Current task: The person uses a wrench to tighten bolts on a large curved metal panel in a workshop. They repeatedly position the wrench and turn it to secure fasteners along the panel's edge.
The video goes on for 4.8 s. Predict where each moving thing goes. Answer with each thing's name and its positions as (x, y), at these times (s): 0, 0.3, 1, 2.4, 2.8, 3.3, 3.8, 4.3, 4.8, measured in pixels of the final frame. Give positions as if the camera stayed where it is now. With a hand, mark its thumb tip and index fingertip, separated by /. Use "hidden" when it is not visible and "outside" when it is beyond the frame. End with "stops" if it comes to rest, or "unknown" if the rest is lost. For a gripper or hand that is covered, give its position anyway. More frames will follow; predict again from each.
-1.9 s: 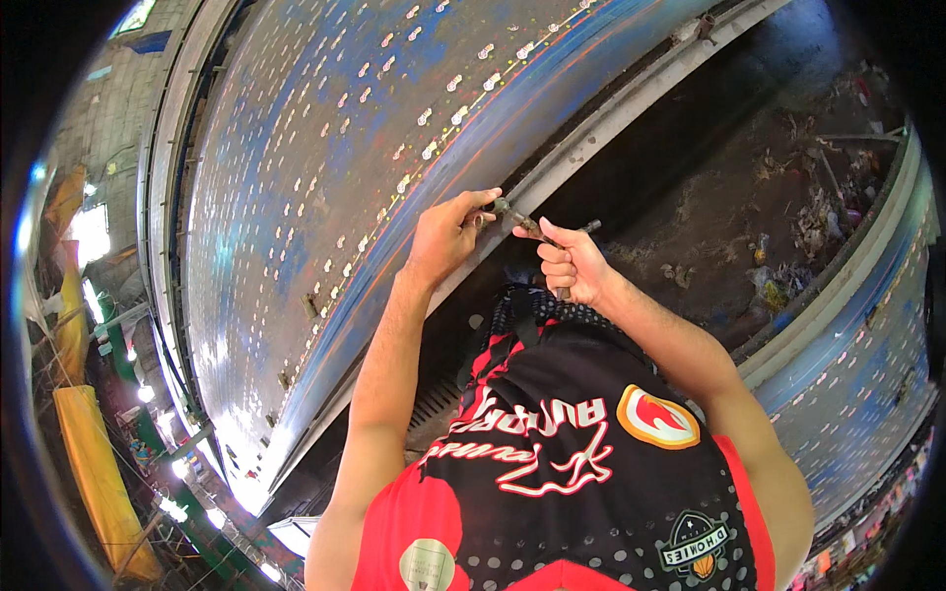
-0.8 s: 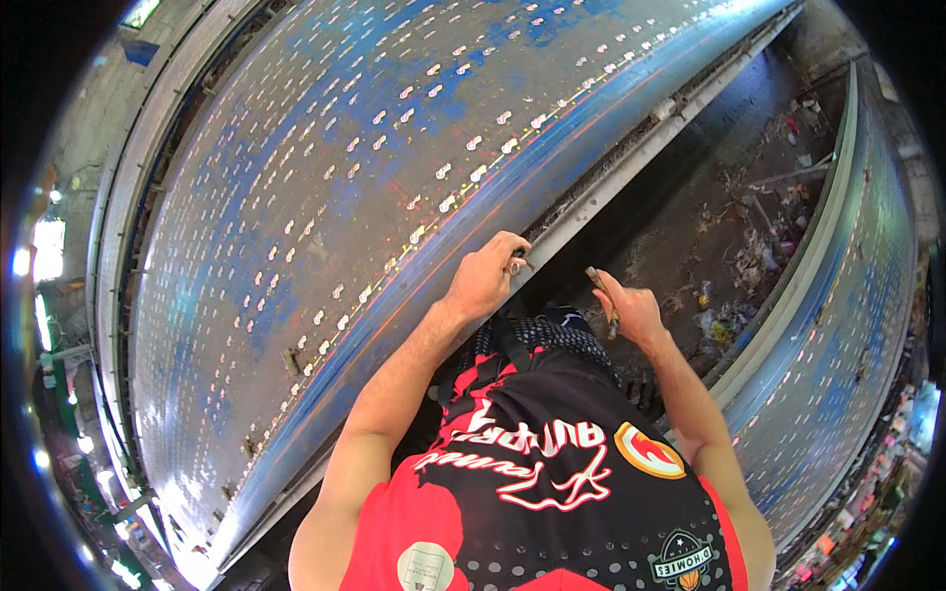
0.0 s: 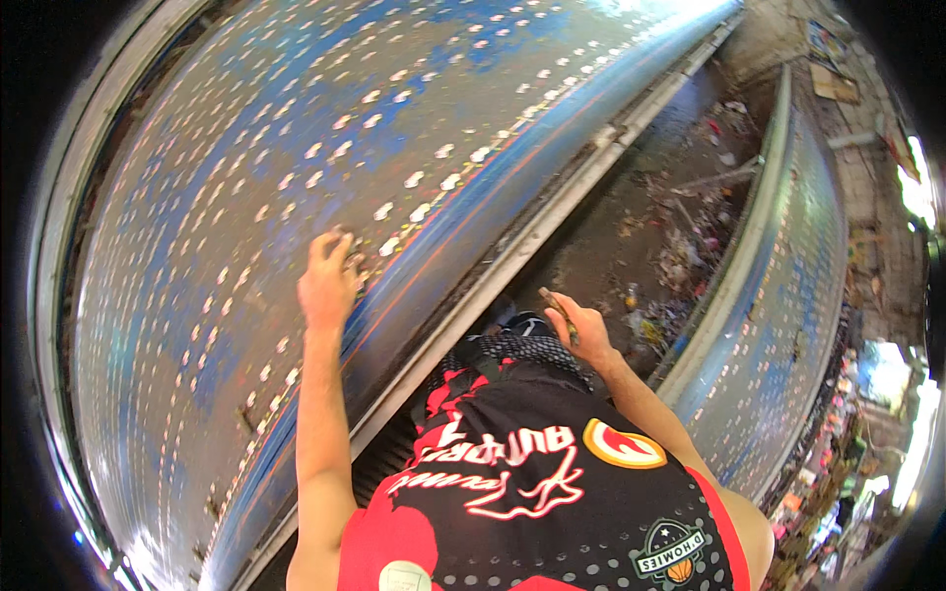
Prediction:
T-handle socket wrench: (560, 313) (616, 245) (620, 173) (606, 179) (654, 206) (657, 193) (696, 134) (683, 103) (687, 100)
small metal socket wrench: (353, 264) (363, 255) (602, 137) (602, 147) (621, 152) (522, 91) (590, 76) (666, 68) (661, 69)
metal rail stop clamp: (615, 134) (615, 134) (615, 134) (615, 134) (619, 139) (526, 75) (548, 73) stops
left hand: (351, 259)/(349, 237) (367, 242)/(369, 231) (610, 137)/(607, 123) (599, 144)/(608, 133) (614, 146)/(623, 133) (522, 92)/(525, 78) (597, 73)/(594, 66) (672, 71)/(667, 65) (663, 72)/(664, 68)
right hand: (551, 312)/(552, 293) (609, 237)/(593, 237) (624, 163)/(601, 167) (635, 205)/(621, 192) (659, 227)/(649, 207) (654, 188)/(652, 193) (697, 127)/(682, 129) (683, 96)/(672, 98) (682, 93)/(679, 89)

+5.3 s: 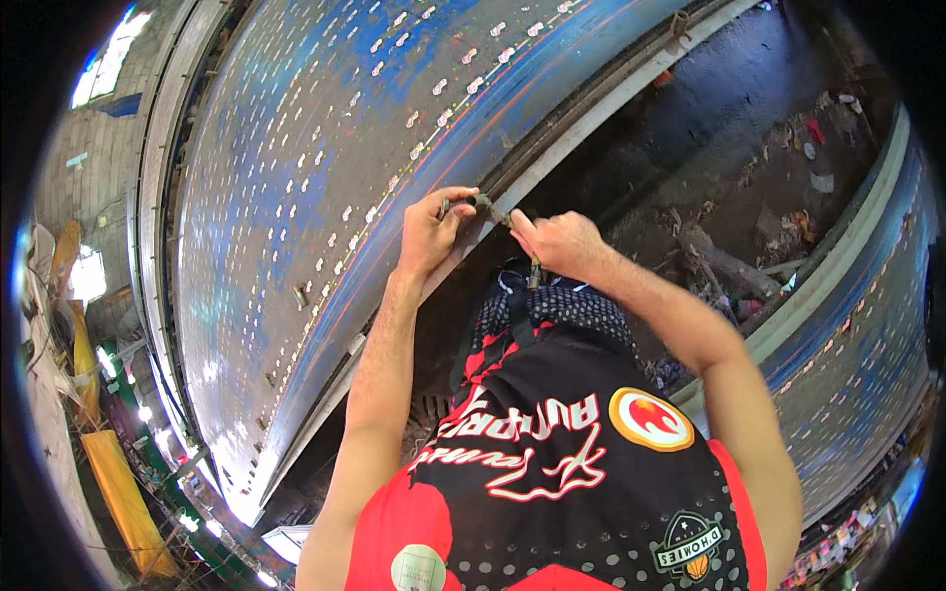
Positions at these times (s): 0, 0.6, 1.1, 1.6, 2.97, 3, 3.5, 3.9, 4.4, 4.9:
T-handle socket wrench: (525, 236) (614, 231) (626, 203) (710, 123) (703, 82) (702, 84) (706, 78) (747, 122) (777, 79) (796, 22)
small metal socket wrench: (446, 208) (477, 211) (425, 155) (478, 113) (642, 41) (643, 42) (656, 33) outside outside outside
metal rail stop clamp: (480, 202) (470, 197) (418, 133) stops
metal rail stop clamp: (678, 25) (678, 25) (678, 25) (678, 25) (678, 25) (678, 25) (678, 25) outside outside outside
left hand: (462, 206)/(472, 188) (465, 201)/(476, 183) (432, 156)/(425, 134) (499, 105)/(493, 88) (641, 42)/(657, 32) (641, 42)/(658, 32) (645, 31)/(669, 23) outside outside outside
right hand: (521, 237)/(524, 225) (610, 256)/(623, 212) (611, 201)/(627, 198) (706, 111)/(683, 114) (694, 69)/(687, 62) (694, 70)/(683, 67) (701, 76)/(699, 63) (741, 118)/(748, 117) (767, 67)/(765, 77) (797, 18)/(781, 15)

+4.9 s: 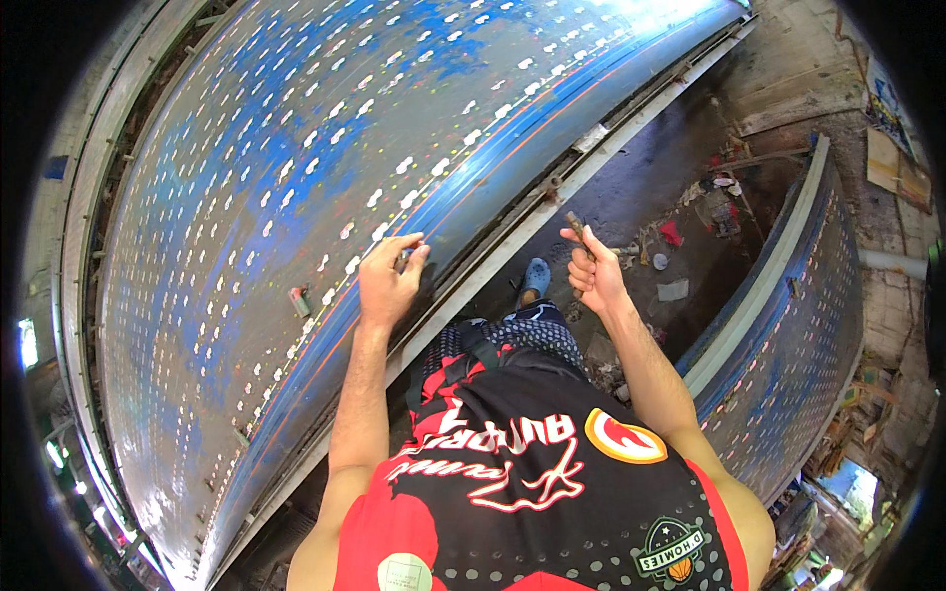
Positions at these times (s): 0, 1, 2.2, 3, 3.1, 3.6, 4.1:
T-handle socket wrench: (584, 239) (568, 234) (616, 205) (703, 111) (715, 122) (712, 121) (703, 121)
small metal socket wrench: (401, 262) (528, 203) (433, 175) (671, 67) (685, 94) (675, 90) (665, 93)
metal rail stop clamp: (553, 189) (553, 189) (437, 147) (510, 106) stops
left hand: (424, 250)/(419, 238) (532, 198)/(545, 178) (442, 176)/(440, 159) (689, 78)/(681, 61) (703, 104)/(693, 92) (698, 100)/(688, 91) (690, 101)/(682, 93)
right hand: (589, 230)/(561, 235) (564, 217)/(551, 222) (604, 196)/(605, 190) (705, 107)/(689, 110) (709, 110)/(703, 120) (843, 76)/(849, 63) unknown

